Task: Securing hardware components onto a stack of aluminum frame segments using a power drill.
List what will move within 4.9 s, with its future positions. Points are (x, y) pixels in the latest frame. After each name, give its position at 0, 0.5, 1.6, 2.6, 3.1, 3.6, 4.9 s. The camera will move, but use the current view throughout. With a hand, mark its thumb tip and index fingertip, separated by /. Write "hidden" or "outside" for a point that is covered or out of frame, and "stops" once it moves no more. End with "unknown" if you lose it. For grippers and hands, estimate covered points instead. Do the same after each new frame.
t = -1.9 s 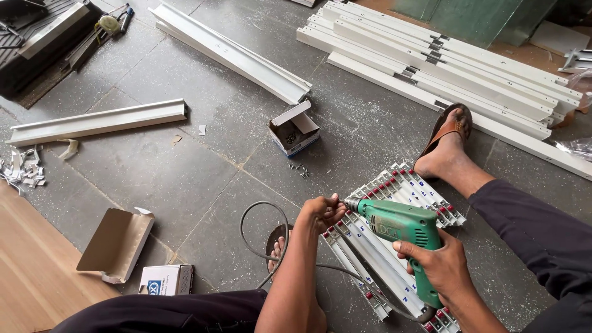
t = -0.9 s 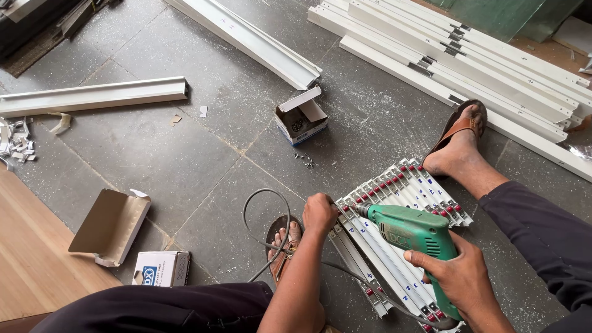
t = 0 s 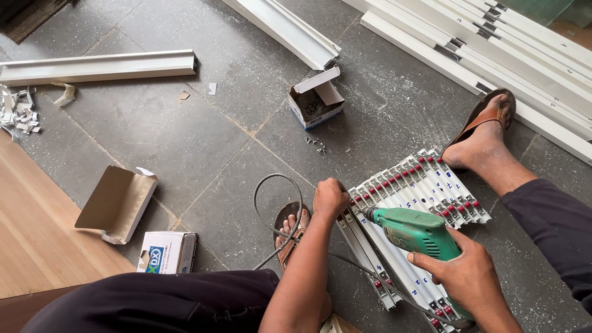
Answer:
green corded power drill: (417, 233) (413, 233) (362, 216) (373, 213) (394, 230) (442, 216) (458, 219)
left hand: (339, 193)/(345, 190) (340, 194)/(344, 191) (332, 189)/(335, 188) (334, 193)/(337, 189) (319, 172)/(321, 169) (312, 158)/(315, 154) (360, 169)/(363, 174)
right hand: (408, 255)/(428, 248) (404, 254)/(425, 243) (347, 237)/(364, 203) (365, 236)/(378, 200) (384, 250)/(402, 219) (431, 225)/(447, 226) (452, 234)/(451, 228)

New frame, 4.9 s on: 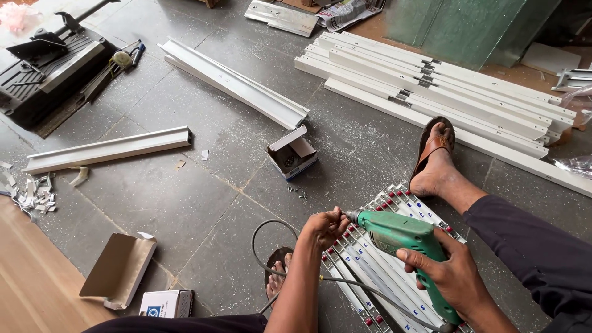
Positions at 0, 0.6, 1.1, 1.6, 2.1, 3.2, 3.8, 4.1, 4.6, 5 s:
green corded power drill: (405, 237) (406, 229) (393, 243) (382, 242) (374, 241) (359, 234) (369, 250) (407, 231) stops
small metal screw: (340, 213) (340, 204) (335, 230) hidden hidden hidden hidden hidden hidden hidden
left hand: (337, 207)/(341, 211) (336, 209)/(340, 213) (328, 227)/(329, 223) (327, 228)/(327, 225) (327, 229)/(326, 227) (331, 232)/(328, 229) (321, 219)/(319, 216) (303, 201)/(305, 194) stops
right hand: (399, 249)/(405, 245) (406, 238)/(407, 237) (389, 251)/(400, 250) (375, 252)/(389, 249) (361, 253)/(382, 248) (358, 256)/(370, 220) (369, 275)/(378, 245) (403, 247)/(418, 244) (403, 239)/(416, 238) (398, 242)/(412, 239)

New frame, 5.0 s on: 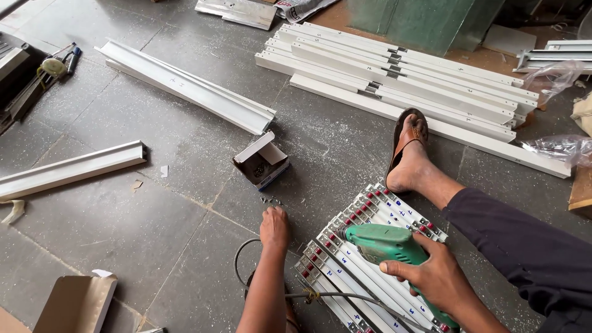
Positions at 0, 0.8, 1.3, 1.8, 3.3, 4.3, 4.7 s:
green corded power drill: (388, 245) (394, 256) (410, 261) (400, 262) (342, 244) (352, 261) (363, 261)
small metal screw: hidden (319, 224) (335, 228) (332, 249) hidden hidden hidden
left hand: (278, 217)/(277, 214) (316, 220)/(323, 226) (331, 230)/(337, 233) (307, 238)/(310, 232) (308, 240)/(309, 236) (305, 236)/(302, 232) (272, 213)/(272, 210)
right hand: (380, 263)/(394, 255) (394, 279)/(397, 268) (412, 279)/(412, 269) (401, 281)/(406, 270) (338, 267)/(353, 243) (356, 288)/(361, 250) (361, 286)/(368, 253)

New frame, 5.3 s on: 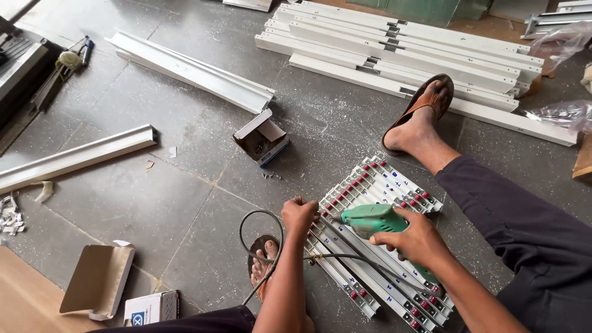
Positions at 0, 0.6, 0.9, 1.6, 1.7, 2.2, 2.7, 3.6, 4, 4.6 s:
green corded power drill: (377, 222) (393, 216) (394, 215) (387, 212) (390, 209) (407, 207) (396, 210) (354, 197) (351, 194) (351, 200)
small metal screw: hidden (324, 200) (325, 203) (318, 191) (323, 188) (334, 200) (334, 208) hidden hidden hidden
left hand: (313, 202)/(310, 208) (318, 196)/(322, 200) (317, 202)/(321, 203) (310, 186)/(316, 188) (313, 185)/(318, 186) (316, 196)/(319, 191) (321, 200)/(322, 197) stops
right hand: (373, 238)/(380, 227) (395, 229)/(394, 225) (398, 222)/(392, 226) (398, 208)/(379, 220) (400, 207)/(382, 219) (407, 214)/(407, 211) (391, 224)/(400, 219) (352, 218)/(368, 198) (348, 217)/(362, 190) (351, 221)/(366, 192)

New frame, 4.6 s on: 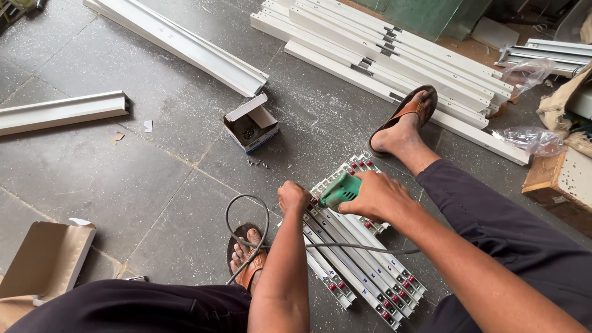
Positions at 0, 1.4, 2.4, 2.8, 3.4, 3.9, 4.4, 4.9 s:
green corded power drill: (341, 191) (323, 174) (327, 172) (314, 171) (323, 178) (355, 212) (398, 197) (386, 207)
left hand: (300, 191)/(301, 190) (305, 194)/(307, 191) (308, 193)/(308, 190) (307, 192)/(307, 189) (307, 193)/(309, 190) (299, 186)/(298, 182) (267, 166)/(263, 165) (267, 162)/(259, 162)
right hand: (342, 210)/(354, 184) (326, 192)/(337, 175) (330, 187)/(341, 174) (322, 188)/(331, 171) (332, 197)/(331, 167) (361, 236)/(364, 207) (397, 212)/(406, 210) (385, 218)/(395, 219)

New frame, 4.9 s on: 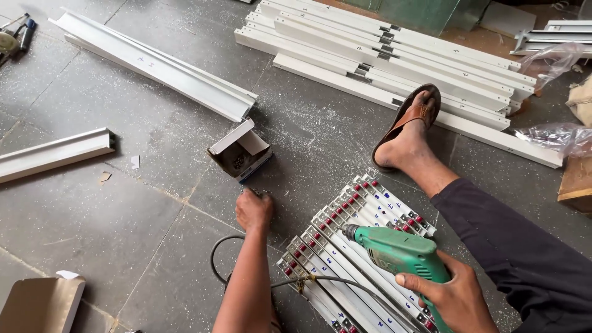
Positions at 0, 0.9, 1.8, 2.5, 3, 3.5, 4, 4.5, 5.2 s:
green corded power drill: (401, 253) (403, 248) (406, 250) (409, 243) (397, 251) (389, 251) (371, 239) (357, 232) (350, 237)
small metal screw: hidden (325, 214) (325, 211) (331, 218) (328, 235) (324, 236) hidden hidden hidden
left hand: (263, 196)/(256, 196) (317, 201)/(318, 207) (320, 205)/(325, 210) (303, 213)/(302, 215) (309, 221)/(311, 216) stops
right hand: (400, 271)/(412, 265) (401, 273)/(408, 265) (404, 274)/(410, 266) (403, 262)/(408, 258) (389, 268)/(408, 270) (381, 268)/(401, 273) (362, 259)/(383, 242) (358, 260)/(380, 224) (355, 267)/(372, 224)

